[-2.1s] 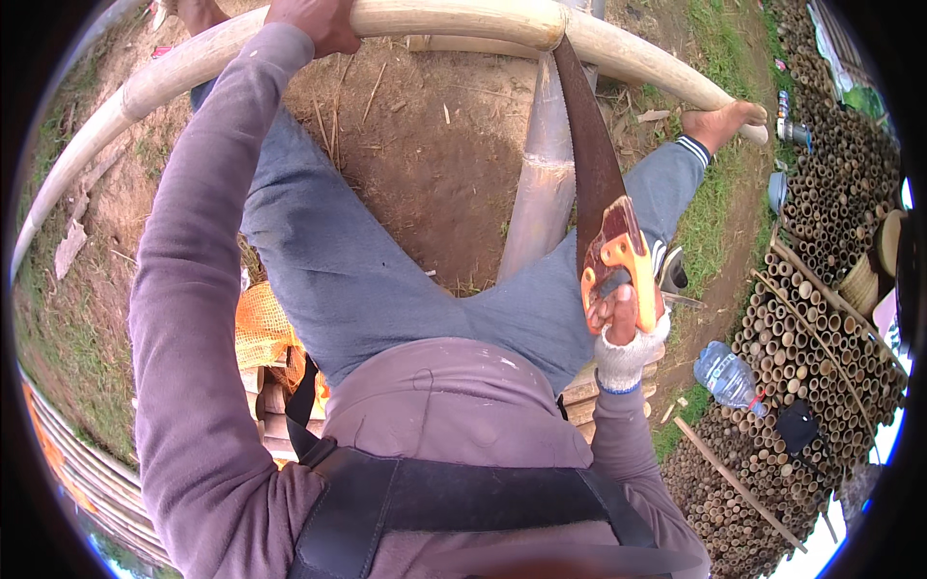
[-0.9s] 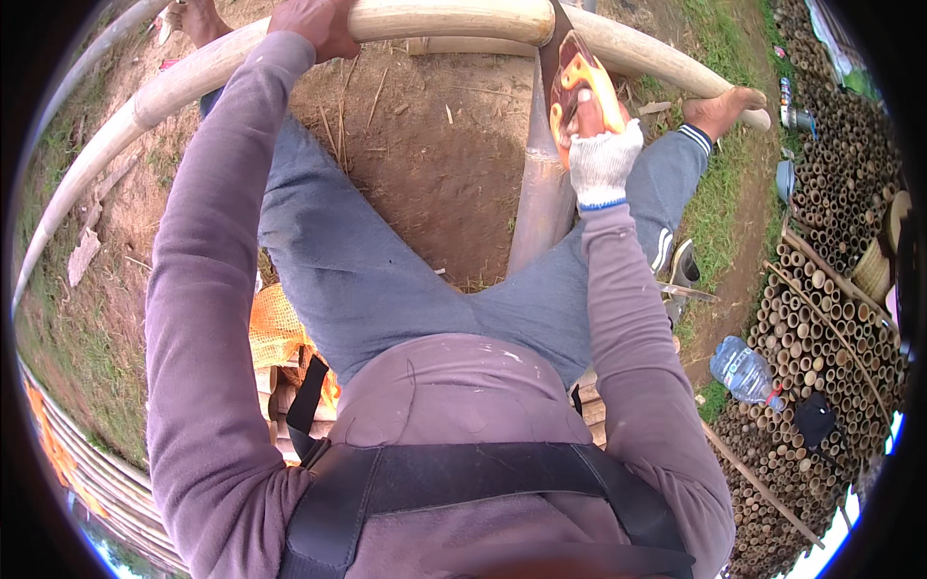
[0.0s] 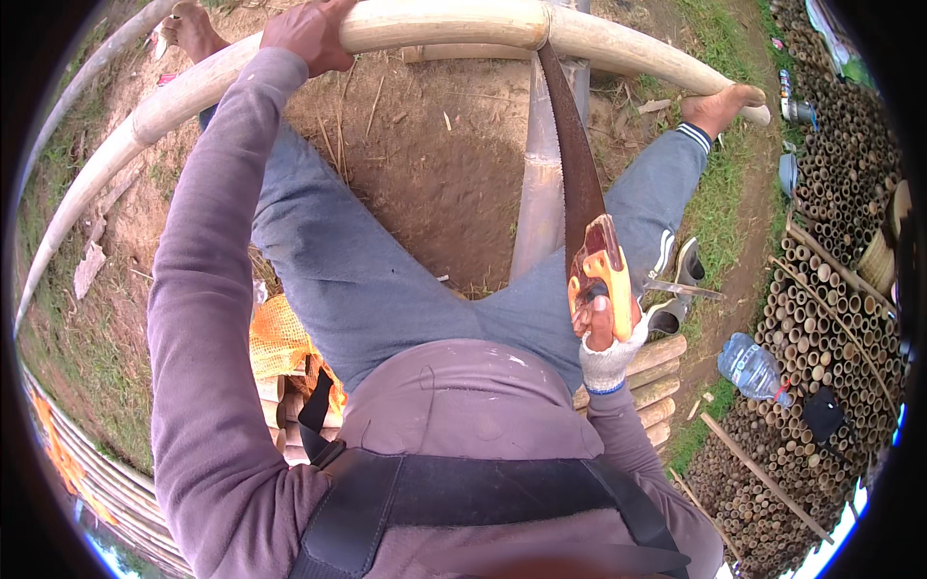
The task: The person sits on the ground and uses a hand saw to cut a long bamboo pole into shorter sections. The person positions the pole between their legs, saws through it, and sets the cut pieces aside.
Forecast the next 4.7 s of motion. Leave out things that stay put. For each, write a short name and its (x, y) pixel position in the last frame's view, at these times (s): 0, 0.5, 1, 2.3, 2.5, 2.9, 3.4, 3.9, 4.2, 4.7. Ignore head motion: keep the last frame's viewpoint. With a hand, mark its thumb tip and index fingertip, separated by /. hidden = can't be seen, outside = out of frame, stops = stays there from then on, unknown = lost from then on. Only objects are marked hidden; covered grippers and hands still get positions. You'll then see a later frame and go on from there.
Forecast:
hand saw with orange handle: (587, 210) (580, 192) (583, 180) (568, 67) (564, 85) (564, 170) (571, 66) (567, 60) (577, 188) (574, 178)
long bamboo pole: (258, 55) (252, 60) (257, 52) (265, 41) (250, 51) (243, 52) (240, 58) (237, 54) (225, 68) (219, 69)
left hand: (344, 62)/(345, 21) (337, 58)/(345, 11) (340, 53)/(349, 4) (352, 52)/(363, 3) (338, 55)/(349, 3) (345, 58)/(351, 6) (344, 58)/(349, 6) (346, 59)/(350, 5) (331, 64)/(334, 11) (336, 61)/(344, 5)
right hand: (597, 285)/(596, 280) (595, 270)/(593, 263) (593, 251)/(591, 251) (572, 93)/(576, 98) (570, 145)/(577, 144) (559, 236)/(567, 244) (581, 117)/(580, 128) (583, 112)/(580, 125) (585, 258)/(581, 250) (584, 251)/(582, 250)

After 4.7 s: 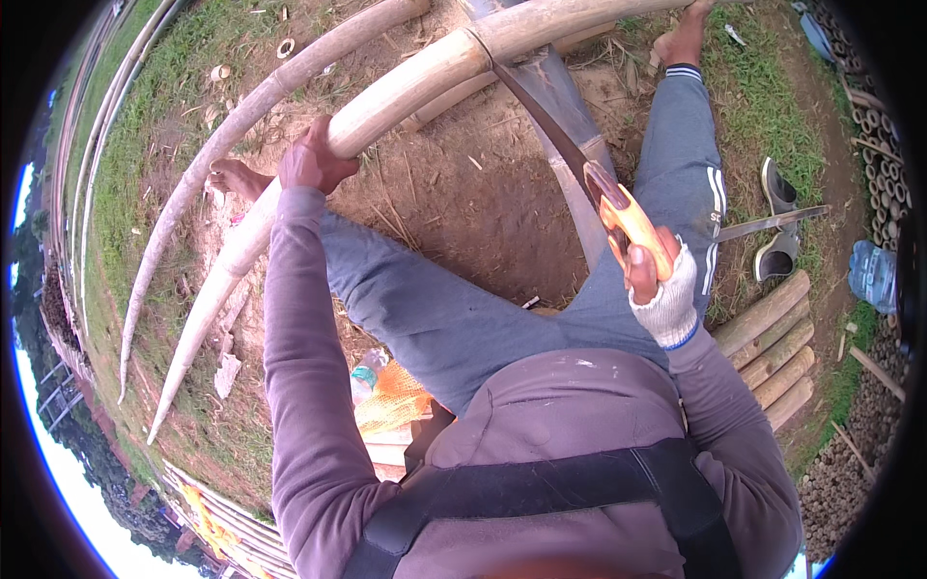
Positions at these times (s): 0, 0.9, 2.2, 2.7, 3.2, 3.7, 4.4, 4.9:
hand saw with orange handle: (587, 168) (528, 71) (571, 108) (591, 132) (608, 110) (621, 119) (737, 212) (799, 266)
long bamboo pole: (269, 203) (271, 180) (285, 187) (288, 183) (289, 195) (299, 251) (316, 200) (316, 200)
short bamboo section: hidden (562, 26) (562, 26) (562, 26) (562, 26) (562, 26) (562, 26) (635, 19)
left hand: (357, 158)/(336, 112) (358, 155)/(336, 115) (361, 159)/(342, 115) (361, 156)/(342, 117) (361, 160)/(339, 115) (386, 196)/(364, 149) (511, 68)/(474, 10) (551, 22)/(539, 53)
right hand: (625, 235)/(627, 233) (585, 151)/(588, 154) (577, 175)/(592, 185) (588, 201)/(604, 207) (558, 157)/(579, 162) (563, 165)/(582, 170) (702, 258)/(712, 259) (707, 189)/(707, 181)

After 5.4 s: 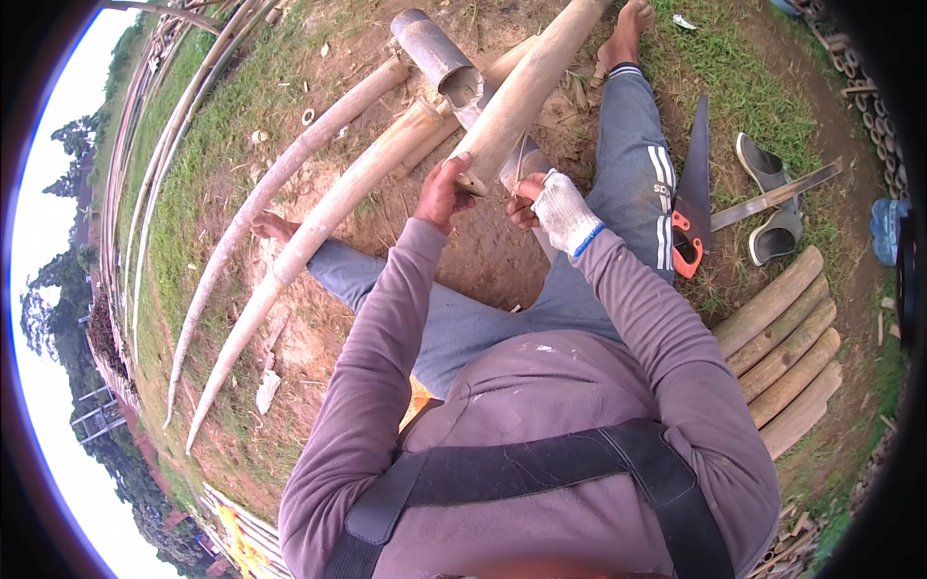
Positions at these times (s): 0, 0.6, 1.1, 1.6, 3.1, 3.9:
short bamboo section: (529, 87) (527, 96) (515, 98) (512, 97) (514, 100) (567, 133)
thin bamboo sliver: (517, 162) (518, 165) (514, 156) (525, 114) hidden (726, 247)
left hand: (461, 154)/(472, 163) (447, 178)/(475, 189) (428, 179)/(469, 192) (428, 180)/(466, 191) (411, 191)/(446, 197) (502, 221)/(533, 235)
right hand: (515, 178)/(513, 188) (506, 199)/(517, 197) (524, 174)/(532, 171) (538, 102)/(544, 95) unknown

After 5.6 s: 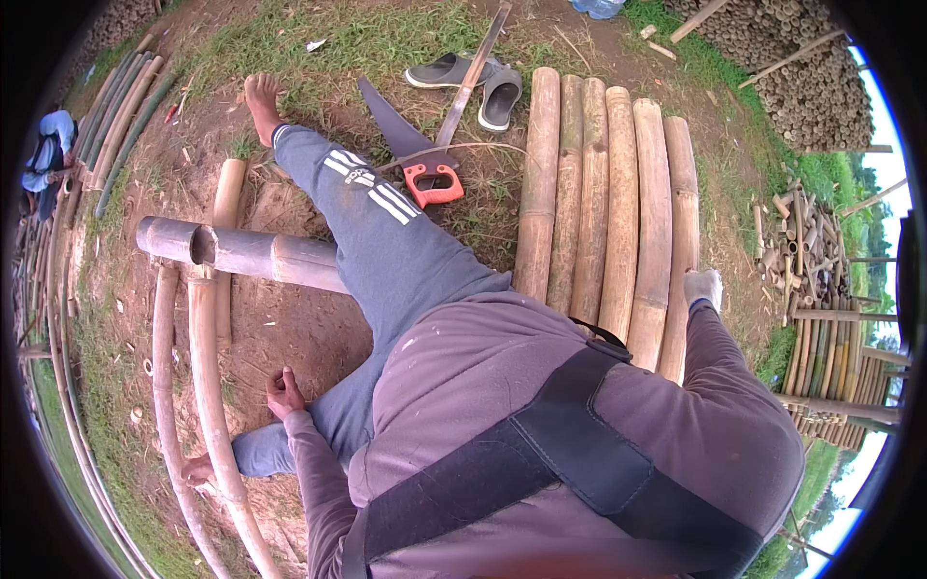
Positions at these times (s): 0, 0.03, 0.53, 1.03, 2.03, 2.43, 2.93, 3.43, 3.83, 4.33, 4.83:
long bamboo pole: (211, 420) (211, 420) (211, 420) (211, 420) (211, 420) (211, 420) (200, 439) (145, 360) (169, 366) (180, 370) (180, 370)
short bamboo section: (685, 239) (694, 159) stops
thin bamboo sliver: (456, 146) (456, 146) (456, 146) (470, 133) (583, 18) hidden hidden hidden hidden hidden hidden
left hand: (294, 362)/(292, 367) (291, 365)/(288, 371) (289, 381)/(287, 387) (298, 366)/(294, 372) (279, 361)/(278, 367) (264, 398)/(240, 406) (236, 392)/(205, 380) (207, 325)/(181, 315) (229, 205)/(207, 189) (279, 376)/(252, 372) (250, 503)/(235, 507)
right hand: (700, 284)/(705, 283) (696, 261)/(704, 261) (433, 168)/(426, 158) (427, 162)/(424, 154) (566, 133)/(576, 114) (370, 227)/(347, 180) (377, 212)/(357, 170) (358, 215)/(344, 177) (370, 208)/(361, 168) (366, 211)/(349, 179) (373, 159)/(381, 145)

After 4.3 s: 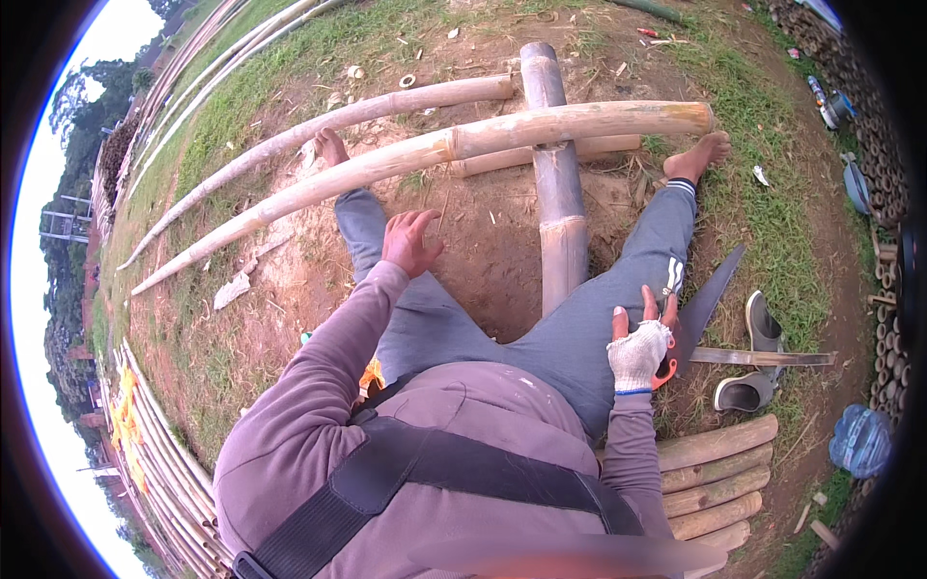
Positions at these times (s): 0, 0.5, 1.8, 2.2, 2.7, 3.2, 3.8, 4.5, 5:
hand saw with orange handle: (695, 318) (695, 318) (695, 318) (695, 318) (695, 318) (695, 318) (695, 318) (700, 285) (703, 299)
long bamboo pole: (398, 158) (398, 158) (465, 130) (481, 120) (494, 131) stops
flat bamboo measuring slat: (760, 358) (760, 358) (742, 371) (748, 397) (707, 142) (657, 102) (648, 99) (646, 103) (640, 100)
left hand: (439, 242)/(435, 212) (299, 228)/(290, 211) (451, 164)/(457, 127) (542, 139)/(543, 100) (585, 205)/(591, 179) (533, 142)/(527, 118) (528, 135)/(524, 113) (524, 136)/(520, 116) (520, 134)/(520, 111)
right hand: (621, 311)/(649, 287) (670, 298)/(683, 298) (701, 356)/(697, 375) (744, 380)/(730, 389) (638, 160)/(640, 154) (690, 309)/(693, 315) (656, 328)/(664, 325) (650, 335)/(652, 338) (669, 346)/(673, 351)

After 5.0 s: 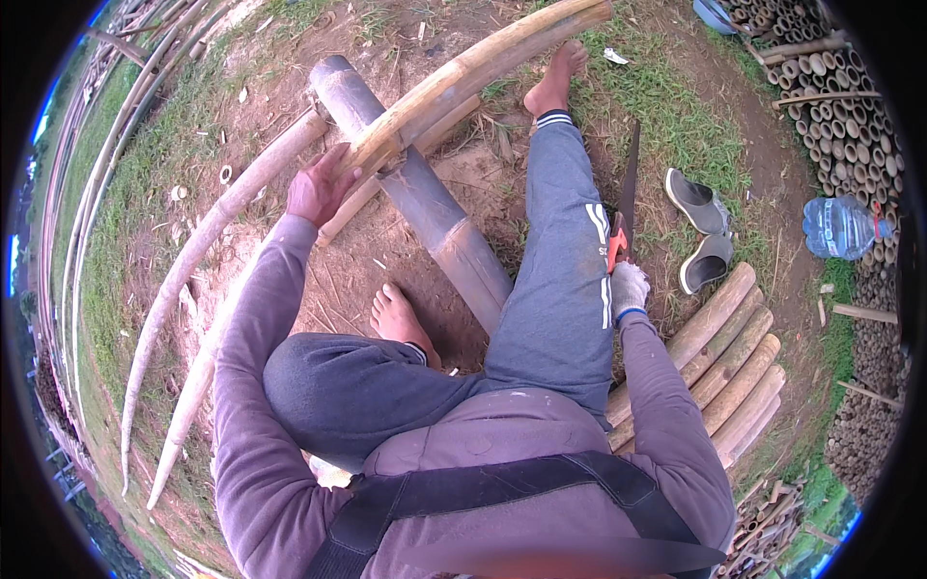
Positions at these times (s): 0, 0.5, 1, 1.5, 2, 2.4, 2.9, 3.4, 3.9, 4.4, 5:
hand saw with orange handle: (624, 214) (609, 220) (411, 343) (346, 295) (326, 273) (322, 264) (315, 247) (406, 283) (439, 218) (511, 72) (478, 49)
long bamboo pole: (333, 185) (333, 185) (333, 185) (333, 185) (333, 185) (333, 185) (333, 185) (333, 185) (333, 185) (290, 245) (306, 239)
flat bamboo measuring slat: (463, 65) (466, 57) (377, 123) hidden hidden hidden hidden (509, 162) (650, 148) stops
left hand: (357, 171)/(343, 146) (359, 156)/(347, 137) (344, 158)/(347, 140) (349, 151)/(348, 149) (347, 159)/(345, 145) (351, 159)/(353, 139) (349, 162)/(341, 149) (514, 205)/(513, 178) (560, 306)/(569, 255) (225, 267)/(216, 276) (230, 286)/(233, 307)
right hand: (614, 269)/(620, 271) (694, 295)/(665, 281) (511, 382)/(514, 360) (385, 359)/(378, 311) (358, 335)/(367, 309) (356, 320)/(362, 298) (344, 306)/(353, 286) (436, 364)/(453, 350) (465, 325)/(481, 302) (488, 137)/(517, 128) (429, 103)/(476, 86)

